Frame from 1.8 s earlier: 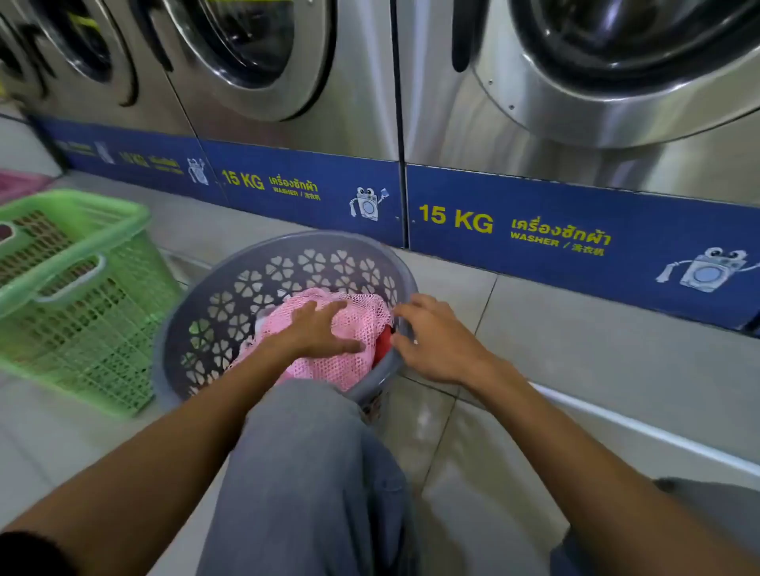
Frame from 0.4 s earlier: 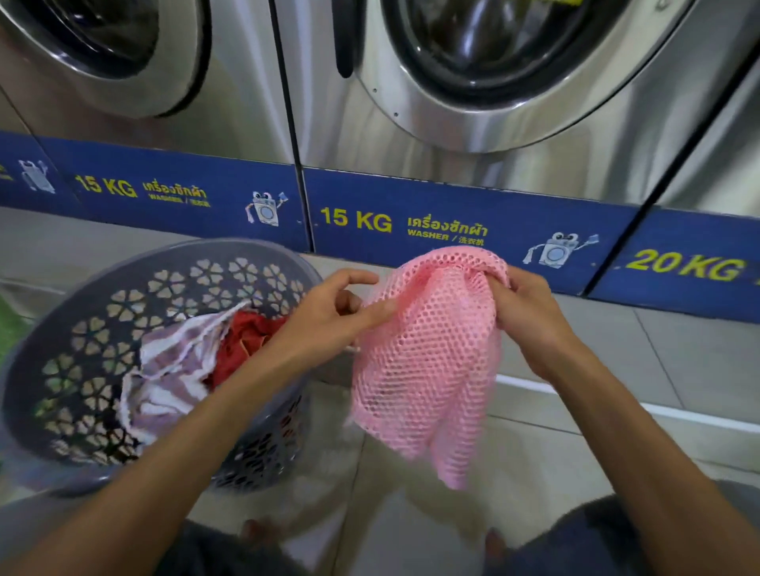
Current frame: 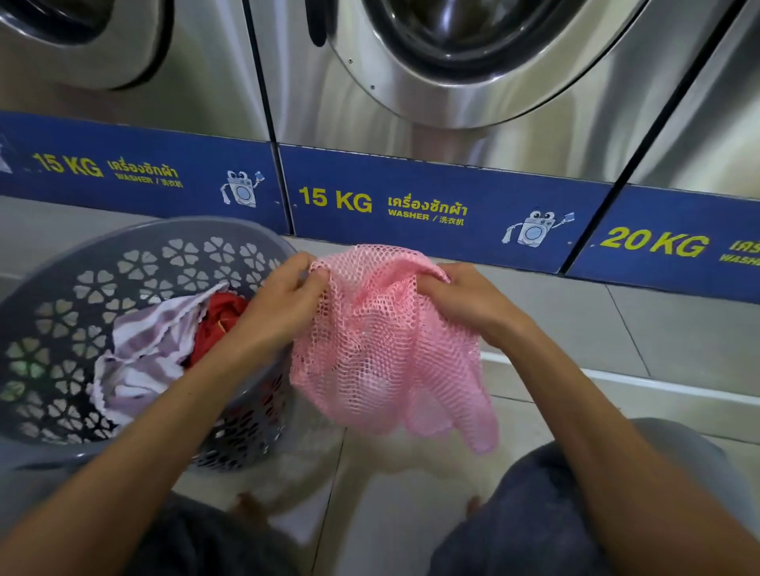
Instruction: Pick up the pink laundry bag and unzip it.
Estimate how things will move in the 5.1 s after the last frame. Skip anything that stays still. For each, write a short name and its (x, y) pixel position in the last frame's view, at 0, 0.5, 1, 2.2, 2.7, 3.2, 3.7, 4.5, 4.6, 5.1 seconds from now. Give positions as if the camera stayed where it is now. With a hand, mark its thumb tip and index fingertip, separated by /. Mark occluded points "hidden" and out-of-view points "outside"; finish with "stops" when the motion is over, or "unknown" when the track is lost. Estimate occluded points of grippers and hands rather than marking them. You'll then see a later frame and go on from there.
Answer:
pink mesh laundry bag: (386, 342) (417, 355) (393, 357) (426, 351) (431, 354) (359, 395) (412, 358) (358, 416) (357, 409) (356, 381)
left hand: (327, 270)/(331, 285) (391, 347)/(362, 362) (354, 285)/(343, 304) (385, 352)/(374, 333) (375, 337)/(348, 353) (387, 335)/(392, 325) (372, 327)/(361, 338) (342, 293)/(348, 298) (369, 276)/(361, 295) (358, 294)/(362, 298)
right hand: (415, 278)/(411, 298) (454, 248)/(442, 246) (424, 295)/(422, 272) (469, 211)/(459, 235) (526, 214)/(527, 248) (401, 329)/(394, 318) (459, 280)/(461, 275) (358, 370)/(368, 362) (363, 353)/(373, 357) (370, 311)/(365, 331)

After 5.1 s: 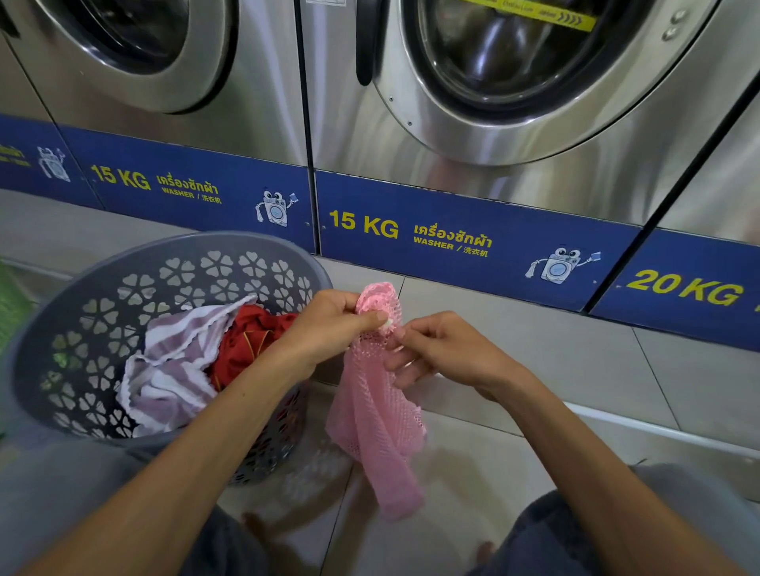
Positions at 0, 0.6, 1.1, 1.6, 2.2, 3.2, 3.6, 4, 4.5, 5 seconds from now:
pink mesh laundry bag: (378, 404) (378, 371) (366, 394) (380, 401) (397, 414) (444, 425) (429, 410) (410, 436) (403, 410) (390, 380)
red garment: (249, 341) (249, 341) (249, 341) (249, 341) (249, 341) (249, 341) (249, 341) (249, 341) (249, 341) (260, 359)
left hand: (386, 318)/(389, 322) (334, 247)/(320, 254) (387, 325)/(372, 327) (421, 349)/(411, 336) (381, 287)/(392, 277) (424, 360)/(409, 283) (393, 298)/(392, 300) (413, 381)/(429, 314) (380, 318)/(387, 302) (297, 323)/(292, 303)
right hand: (397, 335)/(390, 355) (470, 366)/(469, 381) (444, 347)/(445, 369) (434, 365)/(435, 321) (431, 355)/(419, 331) (438, 315)/(435, 321) (421, 359)/(426, 320) (430, 343)/(421, 347) (414, 364)/(413, 371) (396, 285)/(392, 296)

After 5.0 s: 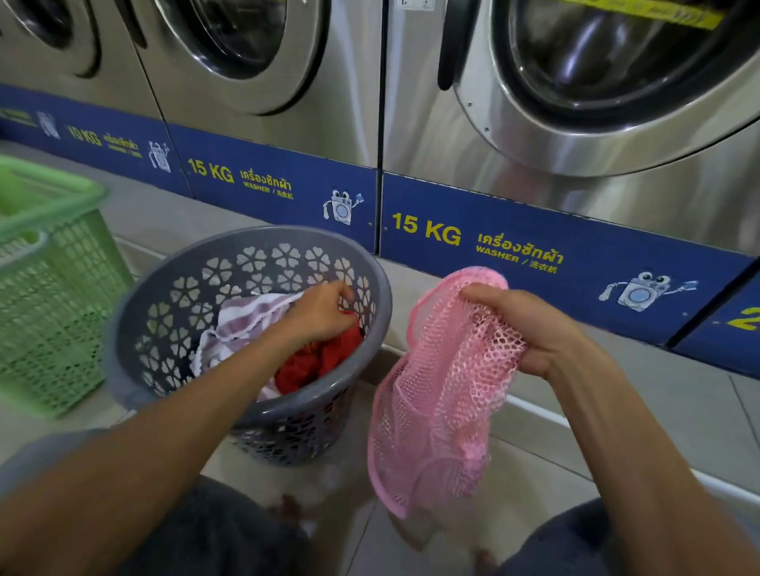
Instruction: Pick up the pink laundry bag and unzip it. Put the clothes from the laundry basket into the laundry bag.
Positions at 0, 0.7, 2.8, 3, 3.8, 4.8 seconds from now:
pink mesh laundry bag: (442, 392) (447, 402) (491, 392) (490, 362) (447, 430) (429, 436)
red garment: (318, 353) (312, 320) hidden (456, 383) (454, 438) (435, 444)
purple and white striped towel: (241, 333) (241, 333) (241, 333) (241, 333) (241, 333) (390, 321)
left hand: (353, 321)/(351, 301) (302, 259)/(297, 280) unknown
right hand: (458, 296)/(453, 306) (468, 297)/(453, 313) (450, 321)/(432, 349) (525, 277)/(481, 305) (484, 325)/(472, 352) (452, 322)/(436, 335)

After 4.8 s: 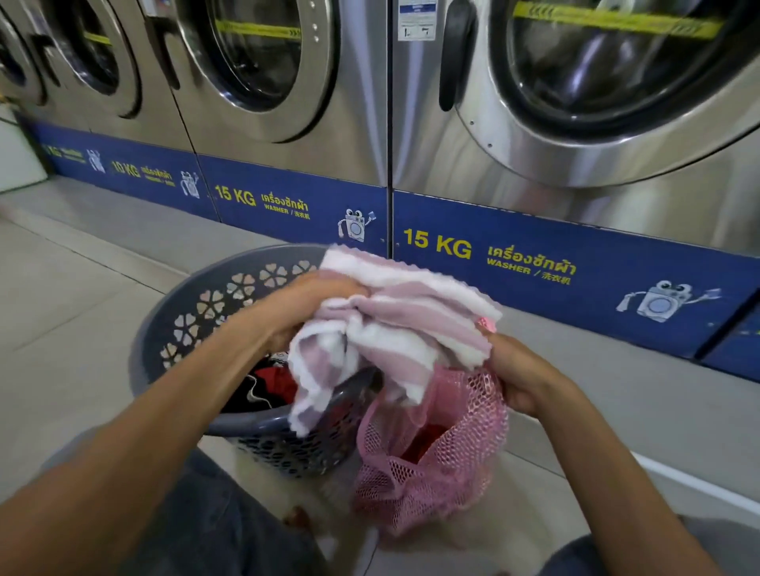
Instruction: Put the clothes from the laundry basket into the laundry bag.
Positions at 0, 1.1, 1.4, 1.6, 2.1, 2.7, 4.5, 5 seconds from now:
pink mesh laundry bag: (433, 445) (459, 407) (459, 408) (462, 408) (451, 436) (419, 418) (441, 417) (491, 435)
red garment: (424, 442) hidden hidden hidden (376, 495) hidden hidden hidden
purple and white striped towel: (386, 327) (448, 467) (428, 453) (409, 453) (427, 469) (398, 446) (423, 446) hidden
red garment with white piping: (277, 381) (277, 381) (277, 381) (277, 381) (277, 381) (326, 376) (367, 322) (452, 397)
left hand: (370, 315)/(371, 306) (467, 426)/(472, 431) (443, 431)/(431, 437) (438, 459)/(410, 439) (392, 518)/(410, 468) (344, 377)/(338, 354) (372, 299)/(376, 288) (451, 374)/(470, 374)
right hand: (455, 331)/(440, 345) (471, 312)/(442, 341) (495, 307)/(468, 329) (520, 297)/(502, 312) (483, 329)/(470, 347) (432, 331)/(418, 349) (481, 315)/(466, 328) (489, 320)/(479, 332)

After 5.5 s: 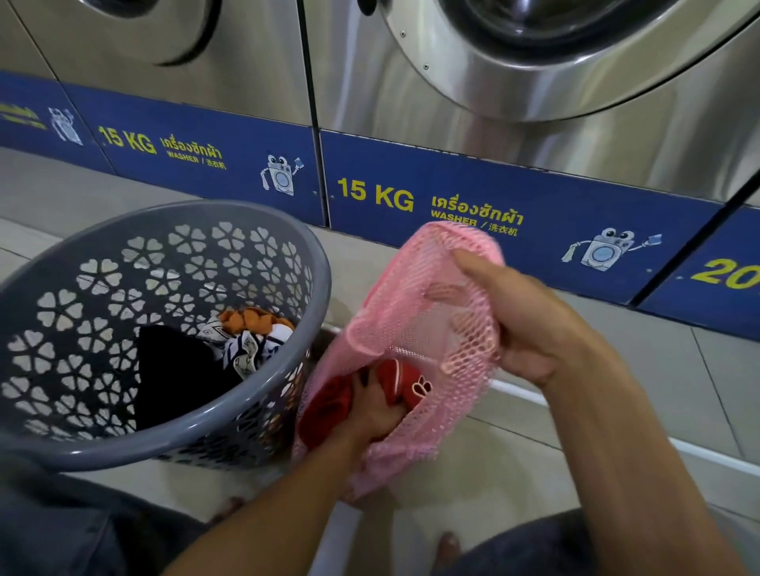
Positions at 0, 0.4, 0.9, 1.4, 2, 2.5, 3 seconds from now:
pink mesh laundry bag: (410, 356) (407, 368) (399, 405) (384, 426) (391, 432) (382, 417) (376, 417)
red garment with white piping: (368, 398) (370, 410) (367, 426) (367, 417) (388, 414) (372, 411) (365, 411)
black garment: (178, 374) (178, 374) (178, 374) (178, 374) (178, 374) (181, 377) (201, 369)
left hand: (418, 397)/(375, 367) (389, 426)/(345, 390) (325, 461)/(315, 443) (418, 414)/(420, 407) (337, 306)/(352, 288) (234, 401)/(227, 376) (248, 305)/(231, 319)
right hand: (451, 261)/(422, 285) (469, 242)/(436, 262) (453, 275)/(435, 289) (383, 319)/(392, 313) (416, 314)/(433, 301) (397, 305)/(396, 296) (391, 298)/(402, 285)

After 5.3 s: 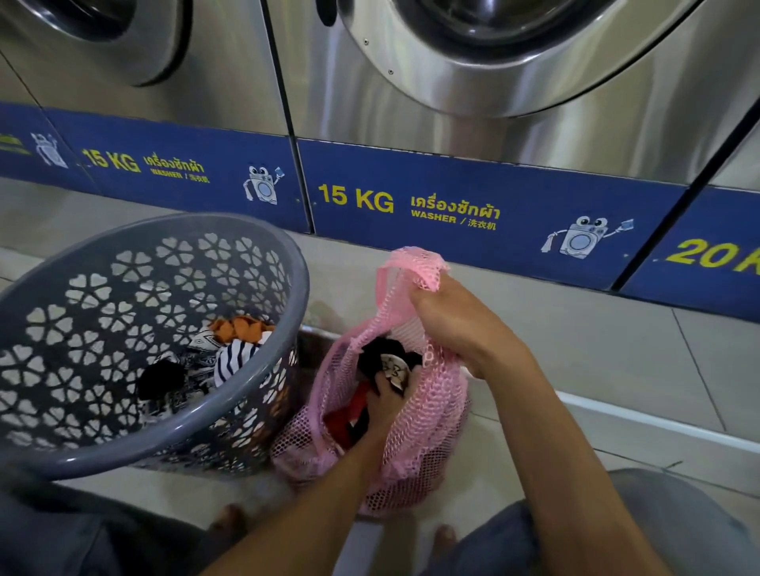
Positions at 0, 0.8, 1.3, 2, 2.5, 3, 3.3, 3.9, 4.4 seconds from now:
pink mesh laundry bag: (386, 398) (399, 430) (374, 438) (349, 418) (352, 406) (360, 422) (362, 420) (361, 416) (362, 426)
purple and white striped towel: hidden (383, 488) (362, 476) (344, 462) (349, 441) (350, 463) (351, 464) (350, 462) (338, 483)
red garment with white piping: (347, 419) (361, 492) (342, 447) (324, 428) (333, 411) (332, 433) stops
black garment: (386, 362) (380, 457) (374, 438) (337, 396) (347, 382) (350, 409) (350, 411) (346, 410) (347, 420)
white garment with black stripes: (237, 359) (237, 359) (237, 359) (237, 359) (253, 367) (178, 336) (140, 272) (233, 361) (48, 213)
orange cloth: (240, 329) (240, 329) (240, 329) (240, 329) (240, 329) (258, 323) (263, 241) (226, 330) (226, 330)
left hand: (434, 368)/(392, 376) (399, 548)/(364, 515) (366, 396)/(314, 338) (272, 299)/(268, 285) (272, 364)/(266, 351) (205, 292)/(202, 276) (194, 213)/(216, 188) (255, 361)/(252, 364) (96, 116)/(132, 120)
right hand: (405, 276)/(404, 272) (420, 293)/(413, 274) (388, 329)/(403, 340) (370, 272)/(354, 294) (322, 314)/(368, 271) (382, 319)/(368, 328) (393, 287)/(374, 279) (386, 281)/(365, 274) (390, 280)/(371, 273)

